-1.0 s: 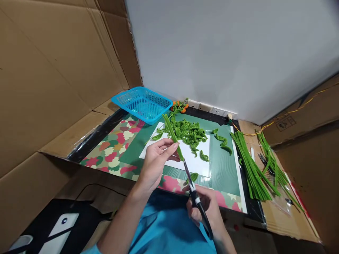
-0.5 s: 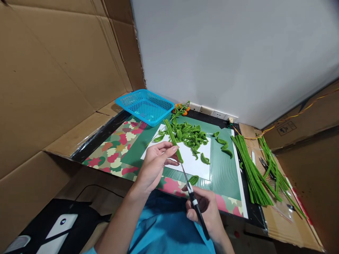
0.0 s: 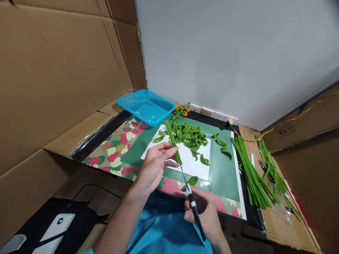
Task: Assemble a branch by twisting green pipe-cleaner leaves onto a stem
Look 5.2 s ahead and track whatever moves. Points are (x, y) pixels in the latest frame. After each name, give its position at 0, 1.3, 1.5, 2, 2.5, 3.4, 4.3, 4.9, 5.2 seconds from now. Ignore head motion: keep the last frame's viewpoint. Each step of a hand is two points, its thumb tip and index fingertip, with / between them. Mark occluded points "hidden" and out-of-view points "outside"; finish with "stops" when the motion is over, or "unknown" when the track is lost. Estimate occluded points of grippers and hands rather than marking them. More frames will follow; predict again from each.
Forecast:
black-handled scissors: (191, 198) (195, 199) (196, 200) (198, 199) (197, 198) (199, 193) stops
green pipe cleaner: (173, 142) (178, 147) (179, 148) (187, 150) (186, 152) (189, 150) (191, 151) (194, 152) (190, 151)
left hand: (179, 148)/(175, 148) (185, 153)/(181, 155) (187, 154)/(182, 157) (192, 159)/(195, 160) (195, 163)/(195, 166) (198, 166)/(197, 167) (201, 165)/(199, 167) stops
right hand: (182, 219)/(181, 188) (185, 223)/(184, 188) (188, 225)/(186, 194) (191, 222)/(186, 192) (192, 222)/(187, 190) (196, 215)/(189, 188) (195, 213)/(189, 190) (199, 210)/(190, 189) (197, 213)/(192, 194)

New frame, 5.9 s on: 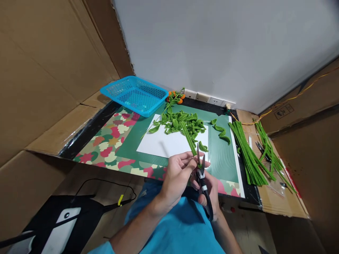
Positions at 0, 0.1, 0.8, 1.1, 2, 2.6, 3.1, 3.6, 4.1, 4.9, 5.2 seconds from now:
left hand: (204, 156)/(204, 155) (204, 157)/(205, 156) (204, 158)/(204, 155) (199, 156)/(201, 153) (199, 158)/(202, 158) (198, 160)/(201, 158) (197, 160)/(200, 158) (198, 160)/(201, 159) stops
right hand: (201, 200)/(195, 186) (202, 201)/(196, 187) (199, 202)/(196, 187) (195, 202)/(190, 176) (197, 205)/(193, 180) (197, 212)/(191, 174) (196, 209)/(190, 178) (196, 209)/(192, 181) (198, 209)/(192, 181) (190, 198)/(192, 182) (189, 198)/(192, 184)

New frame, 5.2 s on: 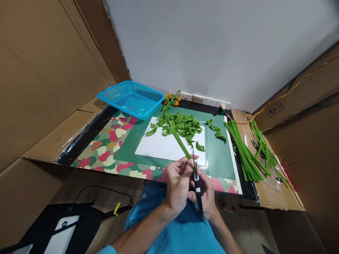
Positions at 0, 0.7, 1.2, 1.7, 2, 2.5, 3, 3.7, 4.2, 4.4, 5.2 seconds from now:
black-handled scissors: (197, 184) (198, 192) (206, 166) (200, 160) (195, 158) (201, 161) stops
green pipe cleaner: (183, 146) (172, 140) (164, 138) (165, 137) (169, 135) (179, 141) (176, 146) (180, 148) (182, 158) (184, 155) (186, 154)
green pipe cleaner: hidden hidden hidden hidden hidden hidden hidden (170, 144) (163, 154) (163, 153) (169, 153)
left hand: (195, 161)/(198, 161) (183, 148)/(187, 147) (177, 147)/(178, 142) (178, 146)/(179, 151) (180, 145)/(182, 149) (192, 152)/(195, 157) (188, 151)/(187, 152) (186, 149)/(185, 153) (193, 157)/(192, 161) (192, 155)/(192, 160) (192, 154)/(193, 159)
right hand: (187, 197)/(190, 184) (184, 205)/(188, 179) (212, 173)/(208, 159) (209, 166)/(206, 150) (204, 167)/(201, 155) (196, 160)/(191, 159) (196, 160)/(196, 167) (197, 163)/(195, 168) (206, 158)/(205, 164) (207, 157)/(205, 162) (208, 156)/(206, 161)

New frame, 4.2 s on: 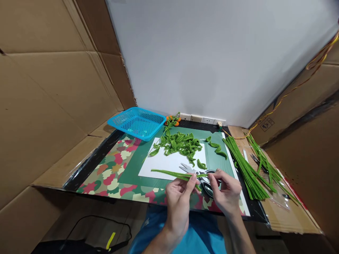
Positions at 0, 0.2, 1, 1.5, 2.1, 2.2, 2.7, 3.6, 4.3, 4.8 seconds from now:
green pipe cleaner: (186, 176) (188, 173) (190, 172) (183, 165) (182, 170) (181, 169) (188, 170) (190, 171) (193, 173) (190, 173)
green pipe cleaner: (168, 173) (168, 172) (173, 171) (172, 162) (162, 165) (161, 165) (170, 166) (167, 173) (169, 172) (163, 175)
left hand: (197, 174)/(196, 179) (195, 172)/(196, 178) (196, 172)/(197, 176) (187, 168)/(188, 171) (178, 163)/(178, 165) (178, 164)/(178, 166) (183, 166)/(183, 167) (184, 165)/(183, 174) (188, 168)/(185, 173) (186, 170)/(183, 175)
right hand: (209, 175)/(209, 182) (210, 174)/(209, 179) (211, 173)/(209, 179) (195, 183)/(193, 189) (197, 182)/(198, 185) (192, 186)/(195, 174) (198, 177)/(196, 174) (198, 174)/(197, 173) (196, 175)/(195, 173) (196, 174)/(195, 170)

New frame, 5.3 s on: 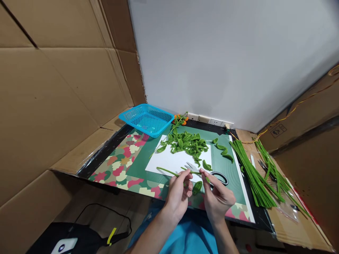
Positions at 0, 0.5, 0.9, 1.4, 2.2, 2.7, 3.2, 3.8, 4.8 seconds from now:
green pipe cleaner: (197, 174) (220, 169) (203, 169) (204, 170) (200, 168) (200, 175) (198, 180) (198, 172) (193, 170)
green pipe cleaner: (170, 172) (175, 165) stops
left hand: (193, 169)/(189, 173) (206, 173)/(214, 177) (193, 164)/(195, 166) (193, 163)/(196, 166) (191, 163)/(191, 165) (192, 163)/(193, 170) (195, 164)/(196, 174) (199, 170)/(202, 182) (196, 167)/(194, 179)
right hand: (202, 180)/(205, 174) (232, 169)/(233, 171) (220, 169)/(216, 170) (219, 170)/(217, 170) (206, 173)/(207, 169) (205, 178)/(203, 177) (204, 179)/(201, 181) (198, 176)/(198, 179) (194, 175)/(192, 170)

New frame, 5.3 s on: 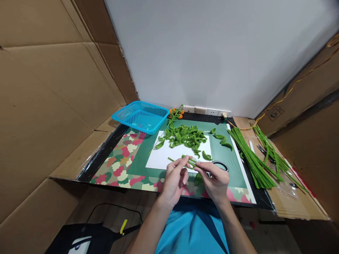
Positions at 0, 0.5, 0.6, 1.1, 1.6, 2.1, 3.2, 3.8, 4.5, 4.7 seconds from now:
black-handled scissors: (208, 164) (208, 164) (208, 164) (208, 164) (208, 164) (206, 168) (223, 154) (199, 181) (192, 196) (195, 194)
green pipe cleaner: (190, 162) (189, 162) (189, 162) (192, 161) (192, 162) (183, 157) (181, 157) (172, 155) (177, 163) (182, 164)
left hand: (189, 156)/(190, 165) (188, 156)/(190, 161) (189, 156)/(190, 164) (190, 156)/(191, 164) (190, 156)/(192, 159) (180, 152)/(179, 154) (179, 151)/(178, 152) (168, 149)/(169, 150) (176, 154)/(177, 158) (182, 155)/(182, 160)
right hand: (197, 169)/(195, 166) (196, 171)/(189, 170) (196, 171)/(190, 169) (198, 167)/(197, 162) (200, 170)/(199, 164) (214, 178)/(208, 165) (227, 165)/(230, 152) (212, 198)/(189, 169) (207, 228)/(187, 179) (211, 225)/(187, 178)

